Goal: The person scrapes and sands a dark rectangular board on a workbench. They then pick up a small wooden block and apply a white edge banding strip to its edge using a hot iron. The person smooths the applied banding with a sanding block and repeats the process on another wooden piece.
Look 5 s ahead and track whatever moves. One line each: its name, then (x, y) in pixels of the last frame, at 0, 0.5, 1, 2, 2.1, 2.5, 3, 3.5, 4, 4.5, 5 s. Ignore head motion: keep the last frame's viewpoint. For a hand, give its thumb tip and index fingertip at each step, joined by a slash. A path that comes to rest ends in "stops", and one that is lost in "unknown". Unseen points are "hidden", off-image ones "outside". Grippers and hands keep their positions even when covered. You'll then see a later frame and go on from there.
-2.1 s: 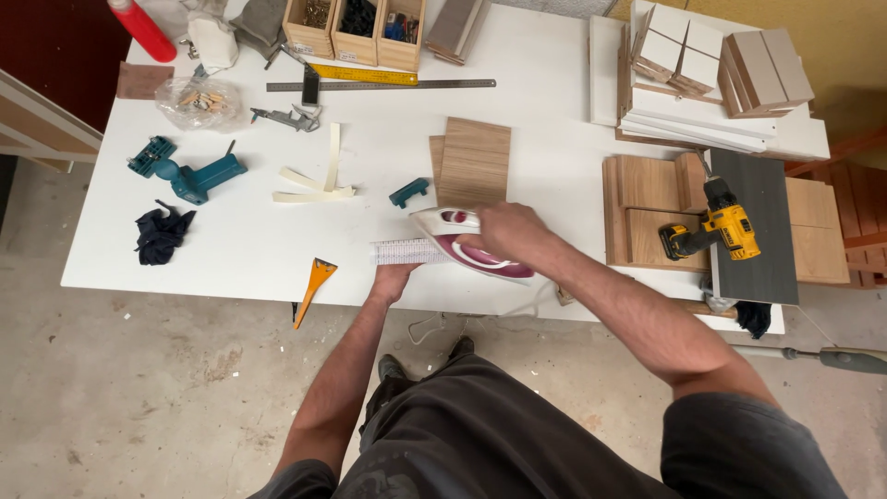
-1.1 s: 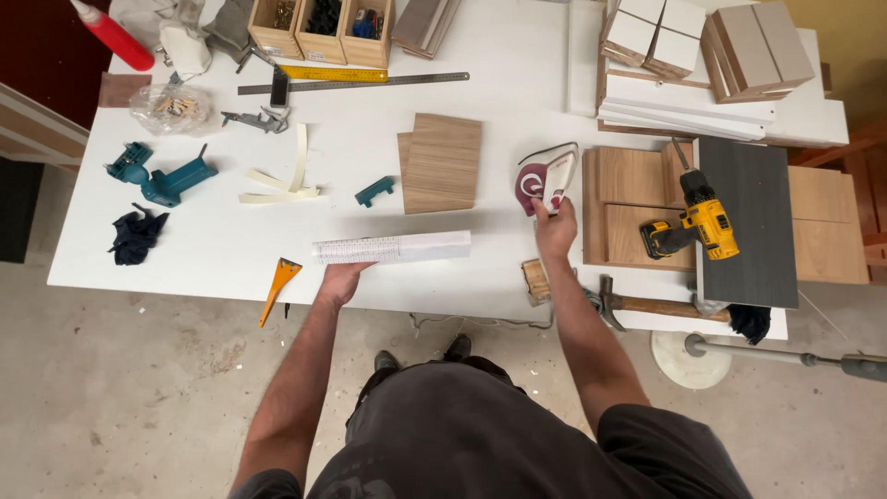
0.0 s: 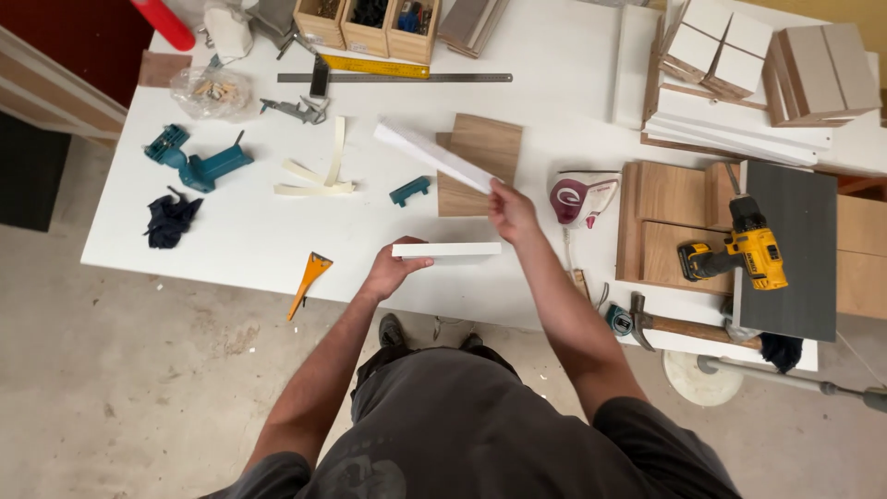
folded white printed paper strip: (435, 158) (419, 146) stops
small white board: (446, 252) (436, 250) (440, 251) (419, 247) (404, 245) (401, 248) (437, 252) (407, 247) (407, 247) (439, 255) (396, 246)
small wooden sanding block: (579, 284) (567, 282) (568, 282) (437, 242) (418, 240) (409, 251) (499, 255) (418, 249) (422, 250) (520, 274) (398, 248)
right hand: (493, 179)/(495, 189) (561, 295)/(573, 290) (554, 293)/(587, 283) (434, 265)/(432, 229) (416, 262)/(414, 226) (407, 266)/(408, 231) (495, 278)/(501, 238) (418, 268)/(414, 235) (423, 268)/(419, 233) (515, 284)/(515, 250) (399, 265)/(394, 230)

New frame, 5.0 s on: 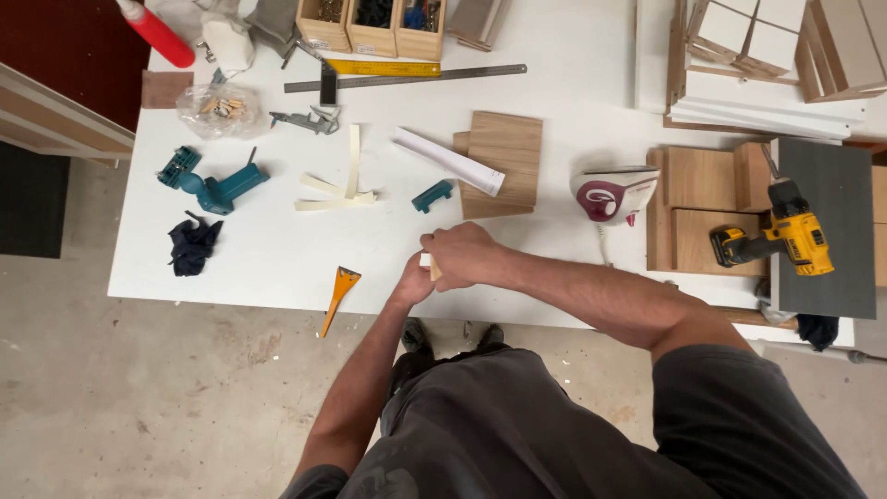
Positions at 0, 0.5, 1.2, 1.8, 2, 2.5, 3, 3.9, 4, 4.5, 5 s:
small white board: (427, 261) (431, 229) (380, 80) (374, 82) (373, 84) stops
square oak-grain board: (502, 161) (502, 161) (502, 161) (502, 161) (502, 161) (497, 159) (516, 170) (468, 249) (468, 252) stops
small wooden sanding block: (437, 268) (558, 231) (546, 287) (542, 276) (542, 280) (542, 292) stops
white edge banding strip: (353, 159) (353, 159) (353, 159) (353, 159) (353, 159) (353, 159) (353, 159) (353, 159) (353, 159) (349, 166) (340, 209)
left hand: (455, 275)/(448, 256) (415, 252)/(407, 237) (375, 105)/(362, 94) (374, 113)/(352, 98) (372, 118)/(348, 100) (426, 242)/(421, 237) (457, 219)/(450, 195) (429, 258)/(423, 242) (428, 259)/(422, 244) (346, 210)/(353, 193) (330, 221)/(325, 221)
right hand: (440, 286)/(429, 249) (531, 239)/(559, 220) (526, 289)/(558, 283) (524, 286)/(555, 268) (521, 264)/(547, 247) (513, 177)/(524, 185) (554, 195)/(549, 208) (507, 257)/(503, 245) stops

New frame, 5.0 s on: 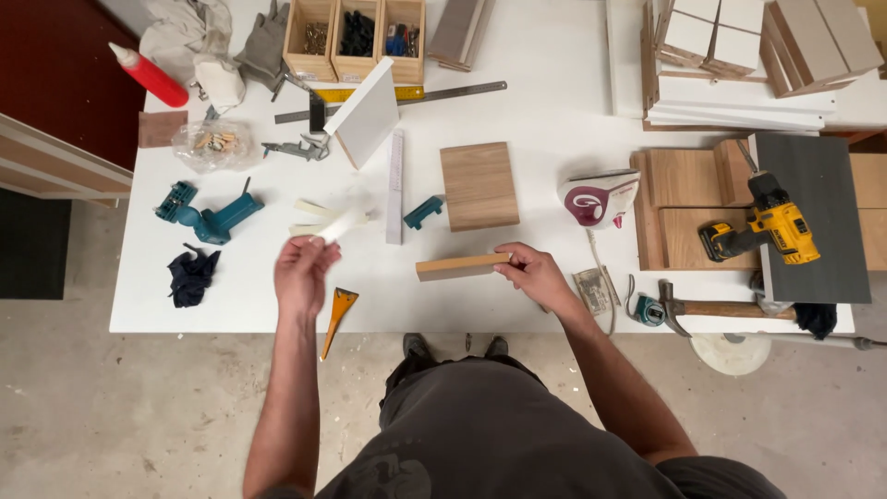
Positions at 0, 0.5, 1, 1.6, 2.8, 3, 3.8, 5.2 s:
folded white printed paper strip: (395, 186) (395, 186) (395, 186) (395, 186) (417, 253) (422, 264) (430, 266) (449, 264)
white edge banding strip: (337, 227) (460, 263) (463, 262) (461, 264) hidden hidden hidden hidden
left hand: (328, 239)/(323, 240) (414, 265)/(406, 265) (420, 268)/(415, 260) (418, 266)/(417, 261) (340, 247)/(340, 236) (352, 261)/(353, 252) (455, 272)/(457, 255) (445, 267)/(455, 266)
right hand: (499, 267)/(496, 251) (500, 267)/(497, 249) (505, 256)/(502, 248) (504, 257)/(502, 253) (504, 256)/(502, 250) (504, 256)/(502, 250) (505, 255)/(504, 249) (590, 231)/(616, 224)

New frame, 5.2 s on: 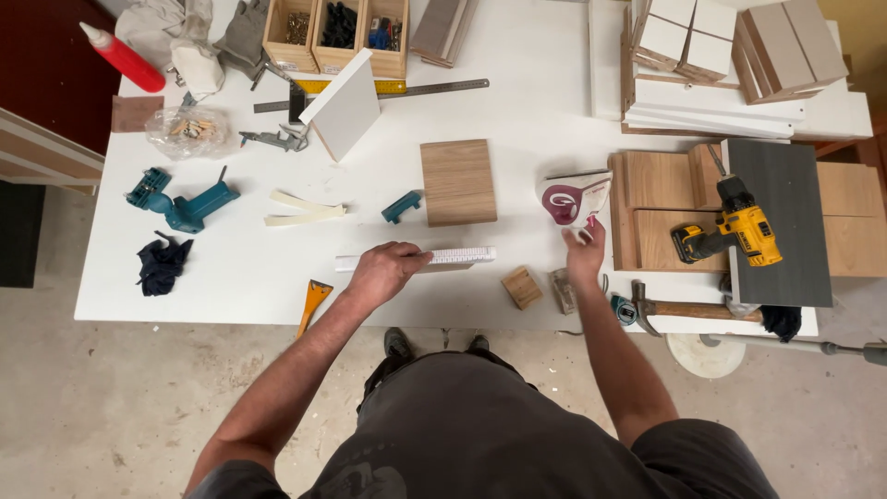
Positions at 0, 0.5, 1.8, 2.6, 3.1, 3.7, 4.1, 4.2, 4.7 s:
white and purple clothes iron: (574, 198) (546, 188) (424, 252) (387, 260) (474, 251) (404, 256) (363, 261) (355, 260) (386, 259)
folded white printed paper strip: (421, 258) (426, 259) (322, 264) stops
square oak-grain board: (443, 266) (447, 266) hidden hidden (418, 269) hidden hidden hidden hidden
left hand: (418, 260)/(428, 261) (420, 258)/(430, 256) (392, 290)/(386, 287) (404, 267)/(395, 253) (406, 270)/(398, 258) stops
right hand: (564, 229)/(589, 223) (550, 186)/(565, 182) (435, 255)/(457, 240) (398, 262)/(417, 243) (484, 252)/(503, 234) (412, 260)/(429, 238) (367, 260)/(381, 234) (358, 262)/(373, 236) (392, 261)/(407, 237)

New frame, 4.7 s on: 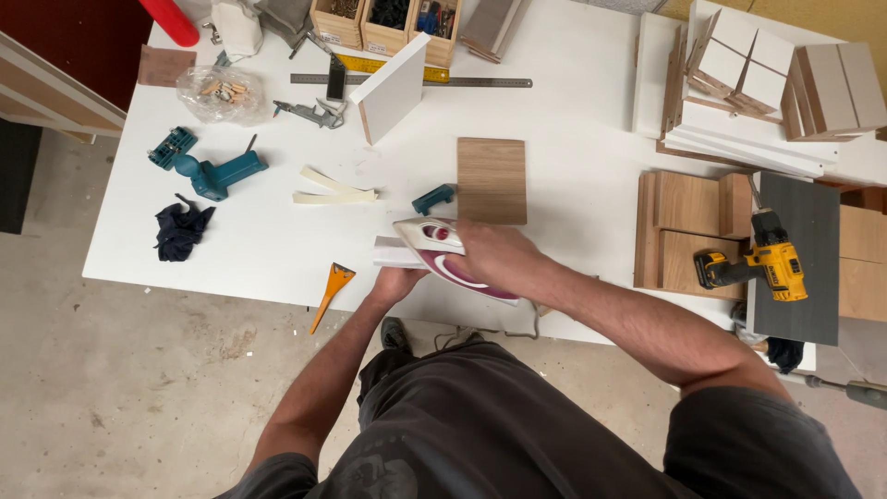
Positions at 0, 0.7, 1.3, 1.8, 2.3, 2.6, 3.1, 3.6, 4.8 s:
white and purple clothes iron: (452, 258) (515, 255) (420, 254) (481, 256) (616, 194) (630, 184) (622, 201) stops
folded white printed paper strip: (398, 252) (398, 252) (398, 252) (398, 252) (398, 252) (398, 252) (398, 252) (496, 185) (503, 169)
small wooden sanding block: (549, 299) (549, 299) (549, 299) (549, 299) (549, 299) (549, 299) (549, 299) (549, 299) (466, 255)
white edge banding strip: hidden hidden hidden hidden hidden hidden hidden (462, 260) (437, 259)
left hand: (440, 263)/(428, 257) (443, 265)/(429, 262) (441, 263)/(426, 263) (441, 265)/(426, 267) (445, 269)/(431, 268) (440, 269)/(430, 265) (433, 271)/(429, 262) (436, 270)/(433, 254) (455, 269)/(449, 253)
right hand: (447, 259)/(460, 236) (509, 256)/(527, 239) (411, 257)/(428, 234) (475, 262)/(491, 237) (612, 210)/(638, 207) (615, 200)/(640, 204) (579, 236)/(581, 242) (544, 210)/(548, 219) (462, 277)/(461, 237)

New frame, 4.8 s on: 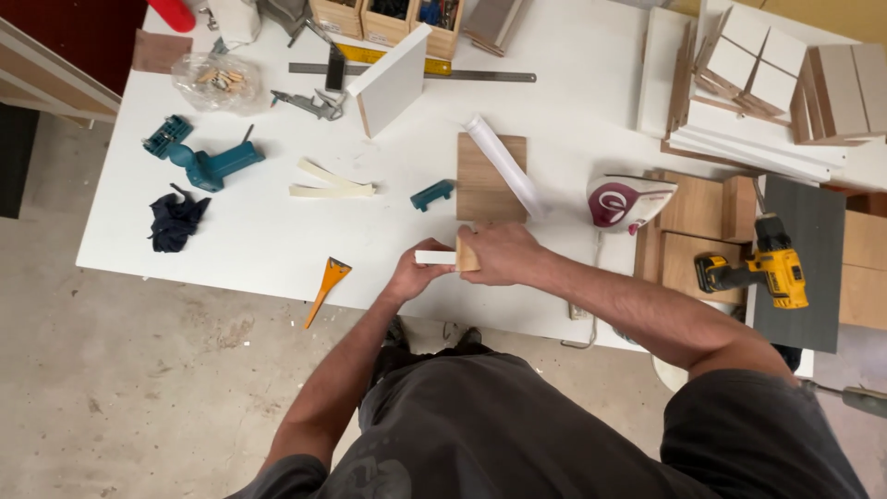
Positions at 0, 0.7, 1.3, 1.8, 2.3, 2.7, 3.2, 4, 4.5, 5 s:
folded white printed paper strip: (504, 165) (504, 165) (504, 165) (504, 165) (504, 165) (504, 165) (504, 165) (563, 171) (571, 185) (571, 185)
square oak-grain board: (441, 261) (461, 260) (462, 260) (422, 257) (462, 260) (446, 241) (411, 107) stops
square oak-grain board: (492, 177) (492, 177) (492, 177) (492, 177) (492, 177) (492, 177) (492, 177) (492, 177) (495, 174) (527, 179)
small wooden sanding block: (468, 255) (499, 265) (497, 259) (435, 257) (502, 264) (530, 291) (515, 289) (524, 294) stops
white edge banding strip: (439, 256) (459, 257) (460, 257) (422, 255) (461, 256) (449, 239) (407, 90) stops
left hand: (457, 267)/(452, 251) (457, 268)/(453, 254) (458, 269)/(453, 255) (455, 268)/(451, 248) (458, 268)/(453, 254) (419, 248)/(415, 233) (391, 132)/(379, 126) (383, 144)/(366, 135) (466, 202)/(454, 193) (484, 219)/(486, 195)
right hand: (464, 276)/(463, 236) (496, 286)/(498, 243) (493, 281)/(491, 241) (435, 278)/(436, 237) (501, 285)/(500, 244) (507, 302)/(530, 277) (487, 301)/(511, 273) (540, 223)/(549, 215) (519, 202)/(525, 197) (500, 243)/(561, 210)

